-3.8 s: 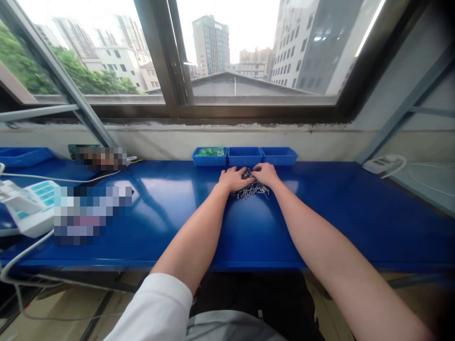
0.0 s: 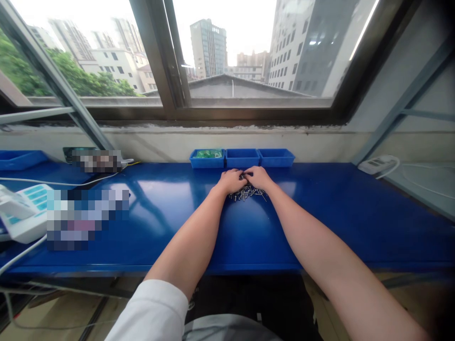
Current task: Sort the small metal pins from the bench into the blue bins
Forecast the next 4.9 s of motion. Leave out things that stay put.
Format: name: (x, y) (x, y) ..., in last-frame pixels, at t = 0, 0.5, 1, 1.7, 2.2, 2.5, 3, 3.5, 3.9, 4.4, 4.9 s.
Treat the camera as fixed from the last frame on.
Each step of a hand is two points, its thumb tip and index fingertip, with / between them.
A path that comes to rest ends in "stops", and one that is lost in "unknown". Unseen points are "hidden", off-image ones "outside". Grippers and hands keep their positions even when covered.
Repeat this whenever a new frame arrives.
left hand: (246, 179)/(245, 173) (250, 175)/(247, 166) (245, 170)/(247, 163) (240, 168)/(240, 164) (234, 170)/(235, 166) (232, 170)/(232, 166) (241, 175)/(240, 172) (240, 174)/(241, 171) (243, 171)/(244, 169) (241, 169)/(243, 171) (240, 168)/(237, 159)
right hand: (246, 176)/(242, 175) (248, 176)/(243, 173) (248, 169)/(245, 171) (253, 164)/(251, 162) (262, 167)/(268, 151) (264, 164)/(263, 158) (245, 176)/(246, 175) (249, 173)/(247, 175) (246, 167)/(246, 173) (245, 169)/(245, 169) (253, 163)/(251, 163)

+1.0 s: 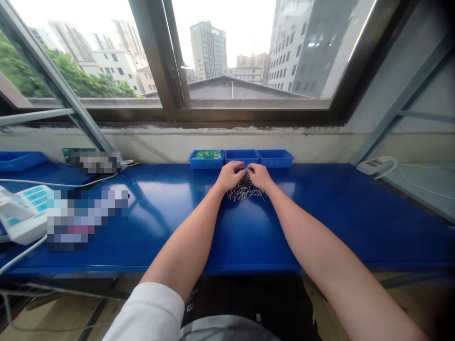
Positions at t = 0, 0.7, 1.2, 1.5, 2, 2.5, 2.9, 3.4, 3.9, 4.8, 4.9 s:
left hand: (244, 170)/(246, 164) (238, 169)/(239, 165) (233, 171)/(234, 167) (231, 170)/(231, 167) (240, 176)/(239, 173) (239, 175)/(240, 172) (241, 172)/(243, 170) (240, 170)/(241, 172) (239, 168)/(236, 160) (242, 176)/(236, 170) (242, 176)/(237, 171)
right hand: (247, 170)/(244, 172) (252, 164)/(250, 162) (260, 167)/(267, 152) (263, 164)/(262, 159) (244, 176)/(245, 176) (247, 174)/(246, 176) (245, 167)/(245, 174) (244, 169)/(244, 169) (252, 164)/(250, 163) (250, 171)/(250, 167) (246, 174)/(247, 172)

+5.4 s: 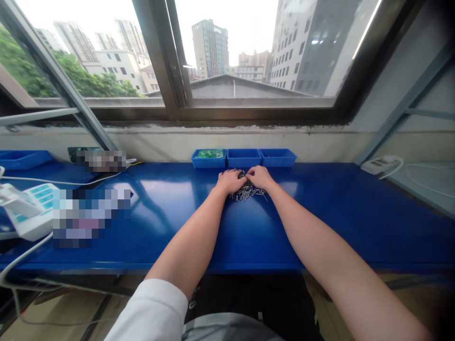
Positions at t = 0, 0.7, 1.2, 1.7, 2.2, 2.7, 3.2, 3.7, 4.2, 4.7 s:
small metal pin: hidden hidden hidden (244, 168) (245, 168) (264, 156) hidden hidden hidden hidden
left hand: (246, 177)/(243, 172) (246, 177)/(243, 173) (247, 178)/(243, 172) (240, 169)/(242, 164) (239, 167)/(241, 170) (235, 167)/(237, 165) (241, 172)/(237, 167) (245, 176)/(240, 172) (245, 176)/(240, 172) (243, 172)/(240, 168)
right hand: (247, 175)/(246, 177) (248, 174)/(248, 178) (248, 172)/(248, 176) (247, 166)/(247, 172) (247, 163)/(248, 168) (265, 159)/(266, 155) (261, 167)/(260, 162) (247, 175)/(246, 177) (247, 175)/(247, 178) (248, 170)/(247, 172)

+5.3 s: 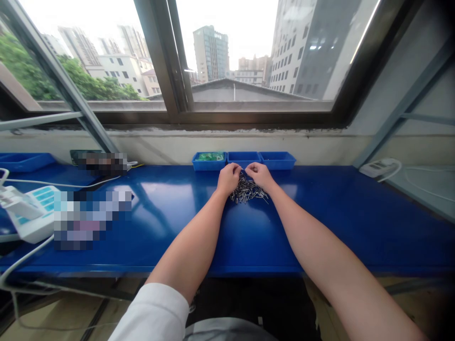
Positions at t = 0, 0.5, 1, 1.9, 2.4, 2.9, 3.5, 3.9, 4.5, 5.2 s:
small metal pin: (243, 170) (250, 164) (262, 157) hidden hidden hidden hidden hidden hidden hidden
small metal pin: hidden hidden hidden hidden hidden hidden hidden (244, 177) (245, 171) (265, 157)
left hand: (240, 168)/(241, 171) (240, 169)/(241, 170) (236, 173)/(237, 171) (236, 174)/(237, 172) (244, 178)/(242, 175) (245, 178)/(243, 176) (241, 177)/(243, 178) (240, 176)/(243, 175) (241, 172)/(244, 173) (237, 173)/(239, 167)
right hand: (246, 170)/(247, 172) (256, 163)/(254, 166) (265, 164)/(263, 161) (266, 167)/(271, 156) (247, 179)/(248, 179) (246, 177)/(246, 180) (244, 180)/(245, 182) (244, 178)/(246, 184) (246, 169)/(247, 172) (263, 163)/(265, 156)

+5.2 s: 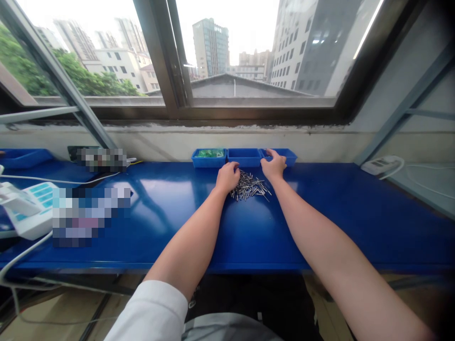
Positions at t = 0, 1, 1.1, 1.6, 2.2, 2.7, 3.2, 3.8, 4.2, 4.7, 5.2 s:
small metal pin: hidden hidden hidden (244, 172) (245, 168) (246, 167) (263, 154) hidden hidden hidden hidden
left hand: (237, 170)/(239, 164) (245, 175)/(244, 175) (244, 175)/(243, 176) (241, 174)/(245, 173) (244, 168)/(245, 169) (242, 165)/(243, 170) (240, 170)/(240, 168) (243, 176)/(244, 174) (243, 176)/(245, 176) (243, 175)/(244, 174) (250, 173)/(249, 176)
right hand: (264, 160)/(266, 152) (249, 173)/(247, 171) (248, 174)/(247, 172) (246, 175)/(244, 174) (245, 172)/(242, 171) (248, 165)/(248, 165) (259, 159)/(264, 150) (247, 177)/(249, 176) (247, 176)/(246, 177) (247, 172)/(245, 172) (246, 162)/(248, 163)

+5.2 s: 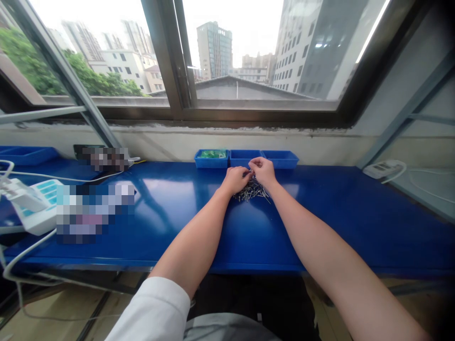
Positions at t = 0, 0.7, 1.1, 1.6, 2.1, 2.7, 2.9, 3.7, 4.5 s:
small metal pin: (250, 167) (246, 166) (266, 161) hidden hidden hidden hidden hidden hidden
left hand: (252, 174)/(251, 177) (244, 168)/(245, 168) (230, 169)/(233, 166) (233, 172)/(235, 168) (241, 172)/(236, 171) (242, 172)/(237, 172) (243, 172)/(238, 173) (243, 173)/(238, 173) (255, 178)/(258, 177)
right hand: (249, 163)/(250, 164) (249, 164)/(248, 167) (269, 160)/(266, 159) (273, 164)/(277, 154) (269, 172)/(273, 167) (259, 174)/(256, 170) (259, 176)/(260, 175) (253, 172)/(259, 180) (251, 158)/(252, 172)

